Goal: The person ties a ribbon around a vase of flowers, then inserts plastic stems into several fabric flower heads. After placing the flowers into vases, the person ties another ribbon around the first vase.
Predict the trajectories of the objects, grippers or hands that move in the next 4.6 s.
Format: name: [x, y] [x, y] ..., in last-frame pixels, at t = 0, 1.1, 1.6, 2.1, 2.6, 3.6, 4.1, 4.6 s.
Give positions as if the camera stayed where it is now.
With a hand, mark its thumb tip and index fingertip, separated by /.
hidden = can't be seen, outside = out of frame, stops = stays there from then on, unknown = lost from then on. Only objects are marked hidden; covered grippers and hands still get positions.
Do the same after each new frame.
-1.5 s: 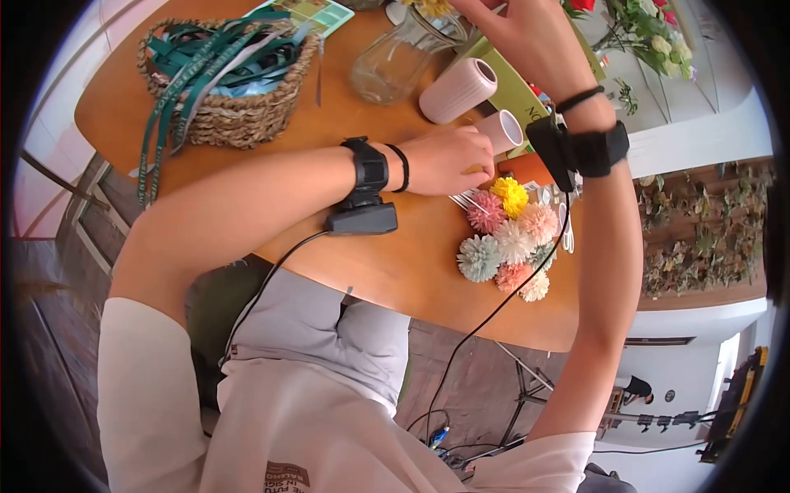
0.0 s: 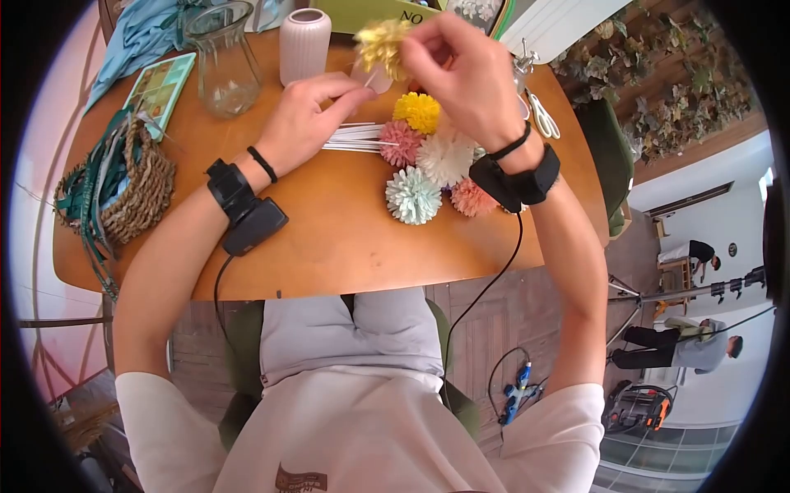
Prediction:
gold fabric flower head: [384, 48] [459, 209] stops
white plastic stem: [372, 79] [360, 116] hidden hidden hidden hidden hidden hidden
left hand: [360, 94]/[368, 94] [354, 116]/[357, 110] [359, 152]/[372, 124] [345, 118]/[343, 111] [365, 163]/[390, 125] [297, 39]/[309, 96] [309, 48]/[304, 109] [313, 50]/[311, 115]
right hand: [408, 46]/[417, 42] [503, 164]/[501, 164] [536, 77]/[516, 90] [540, 101]/[524, 110] [527, 98]/[514, 111] [562, 107]/[559, 135] [548, 100]/[551, 132] [552, 103]/[554, 133]

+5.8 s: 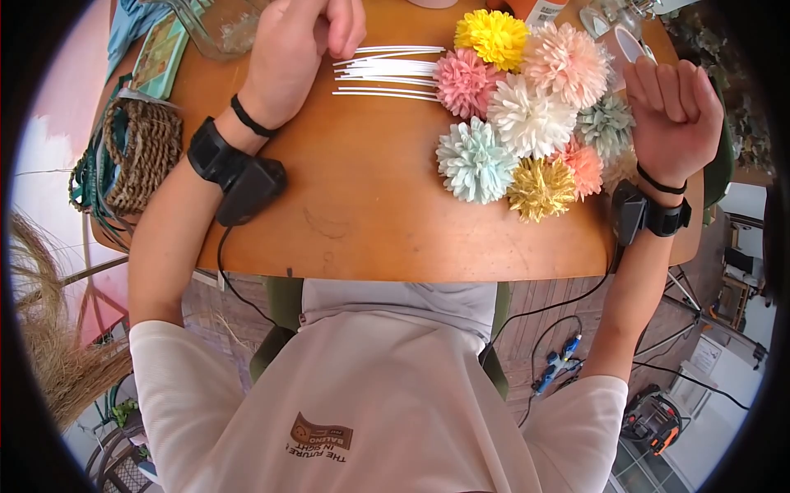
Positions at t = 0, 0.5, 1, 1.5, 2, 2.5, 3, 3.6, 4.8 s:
white plastic stem: hidden hidden hidden hidden hidden hidden hidden [386, 76] [401, 17]
left hand: outside/[324, 38] outside/[328, 39] outside/[329, 42] outside/[336, 57] [391, 17]/[374, 60] [407, 75]/[406, 59] [403, 73]/[398, 64] [401, 74]/[396, 66] [388, 10]/[398, 11]

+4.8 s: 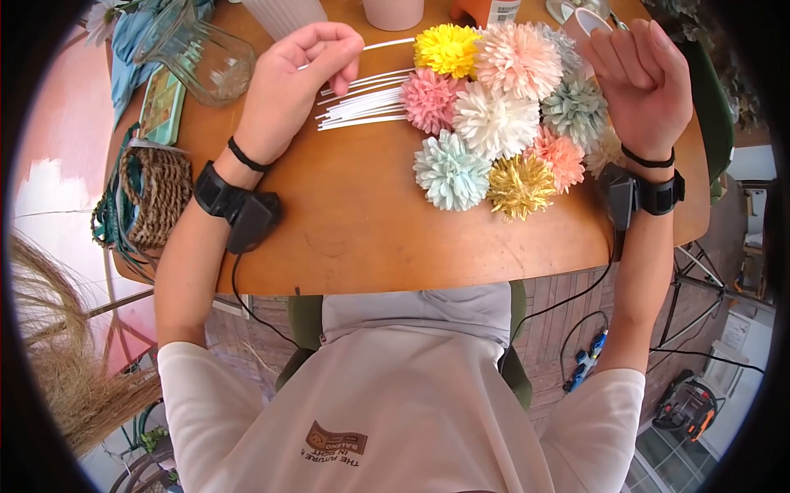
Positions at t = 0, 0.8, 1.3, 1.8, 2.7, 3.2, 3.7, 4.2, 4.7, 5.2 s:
white plastic stem: [363, 48] [365, 27] [350, 35] [341, 34] [326, 23] [304, 54] [311, 43] [318, 33] [325, 23] [330, 28]
left hand: [349, 45]/[360, 43] [346, 46]/[362, 36] [341, 41]/[361, 38] [338, 38]/[357, 32] [316, 31]/[340, 31] [289, 20]/[301, 83] [304, 19]/[322, 72] [301, 24]/[319, 63] [324, 29]/[353, 30] [328, 36]/[355, 26]

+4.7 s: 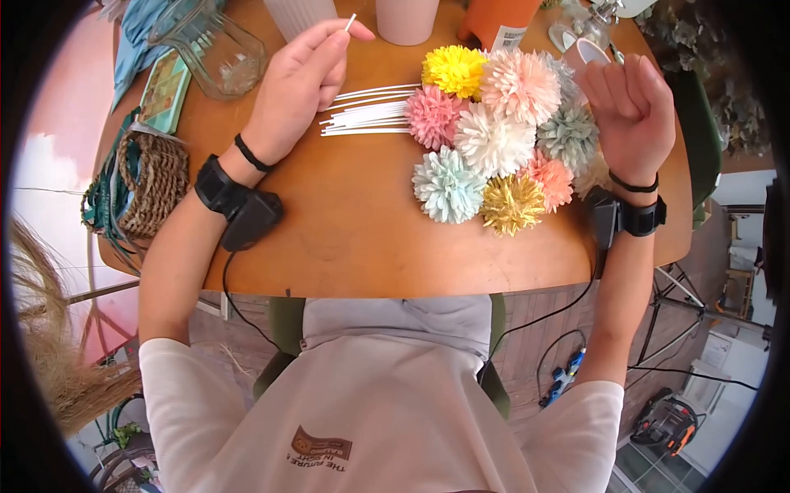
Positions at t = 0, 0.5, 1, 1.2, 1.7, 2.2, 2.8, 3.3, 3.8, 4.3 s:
pale pink fabric flower head: [520, 85] [520, 85] [520, 85] [514, 90] [586, 44] [538, 36] [518, 47] [515, 42] [508, 41] [471, 53]
white plastic stem: [344, 31] [348, 36] [354, 40] [359, 40] [358, 41] [365, 67] [389, 84] [387, 83] [386, 80] [378, 88]
left hand: [343, 36]/[369, 41] [346, 43]/[372, 37] [356, 48]/[379, 47] [357, 49]/[383, 45] [351, 50]/[378, 53] [361, 73]/[375, 70] [376, 95]/[393, 89] stops
right hand: [640, 60]/[643, 108] [640, 60]/[645, 110] [525, 114]/[529, 59] [525, 103]/[534, 73] [610, 45]/[602, 24] [572, 28]/outside [534, 53]/[506, 14] [534, 51]/[504, 12] [530, 54]/[508, 21] [490, 66]/[481, 45]

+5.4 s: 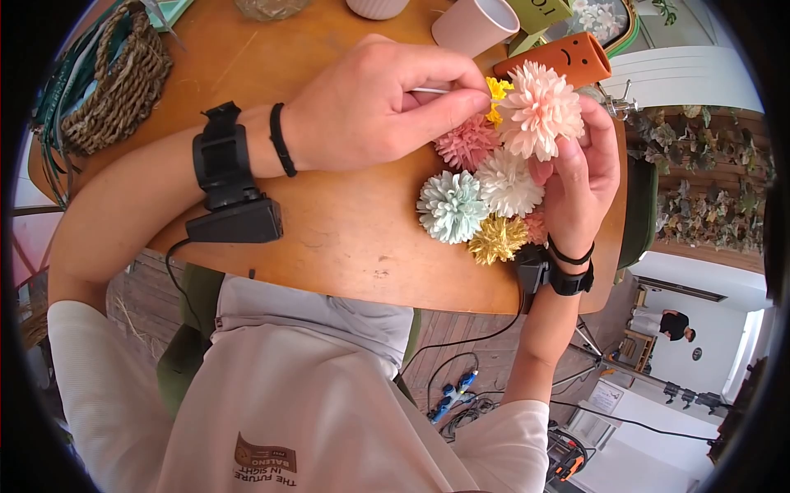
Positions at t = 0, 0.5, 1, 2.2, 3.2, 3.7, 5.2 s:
pale pink fabric flower head: [539, 110] [537, 117] [536, 118] [563, 109] [609, 110] hidden hidden
white plastic stem: [463, 96] [464, 98] [463, 97] [480, 98] [504, 67] hidden hidden
left hand: [467, 103]/[471, 102] [467, 105]/[472, 107] [466, 104]/[471, 106] [459, 112]/[459, 114] [455, 27]/[457, 86] [456, 24]/[441, 77] [462, 35]/[444, 83]
right hand: [561, 139]/[565, 94] [545, 140]/[556, 98] [544, 138]/[554, 97] [586, 127]/[578, 99] [633, 124]/[633, 111] unknown

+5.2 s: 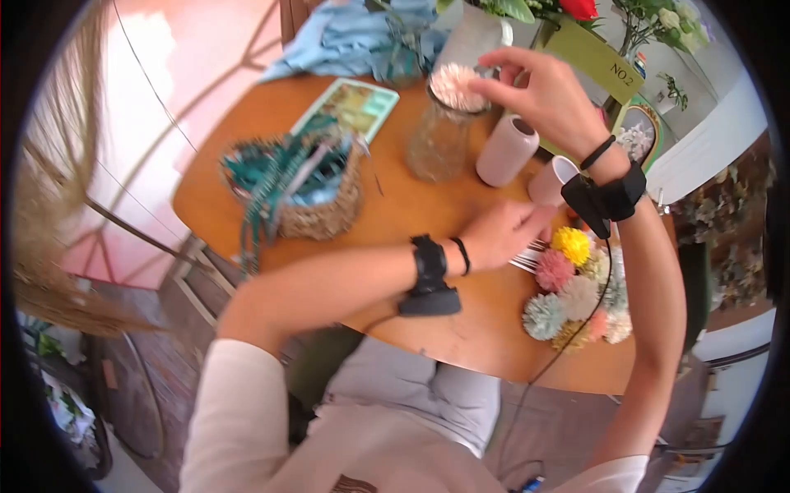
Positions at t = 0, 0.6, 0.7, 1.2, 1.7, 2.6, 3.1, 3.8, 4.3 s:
pale pink fabric flower head: [457, 86] [459, 58] [456, 71] stops
white plastic stem: hidden [448, 96] [451, 107] [480, 103] hidden hidden hidden hidden hidden
white plastic stem: hidden hidden hidden hidden hidden hidden [546, 216] [580, 215] [607, 219]
left hand: [552, 213]/[541, 238] [551, 212]/[539, 239] [552, 212]/[541, 240] [552, 210]/[541, 240] [548, 221]/[542, 230] [516, 250]/[515, 244] [540, 205]/[534, 205] [553, 192]/[548, 210] [551, 202]/[540, 230]
right hand: [482, 84]/[493, 69] [469, 39]/[476, 45] [464, 44]/[470, 48] [561, 87]/[555, 89] [635, 221]/[618, 241] [628, 236]/[613, 254] [625, 224]/[608, 234] [597, 233]/[592, 222] [615, 223]/[604, 221]

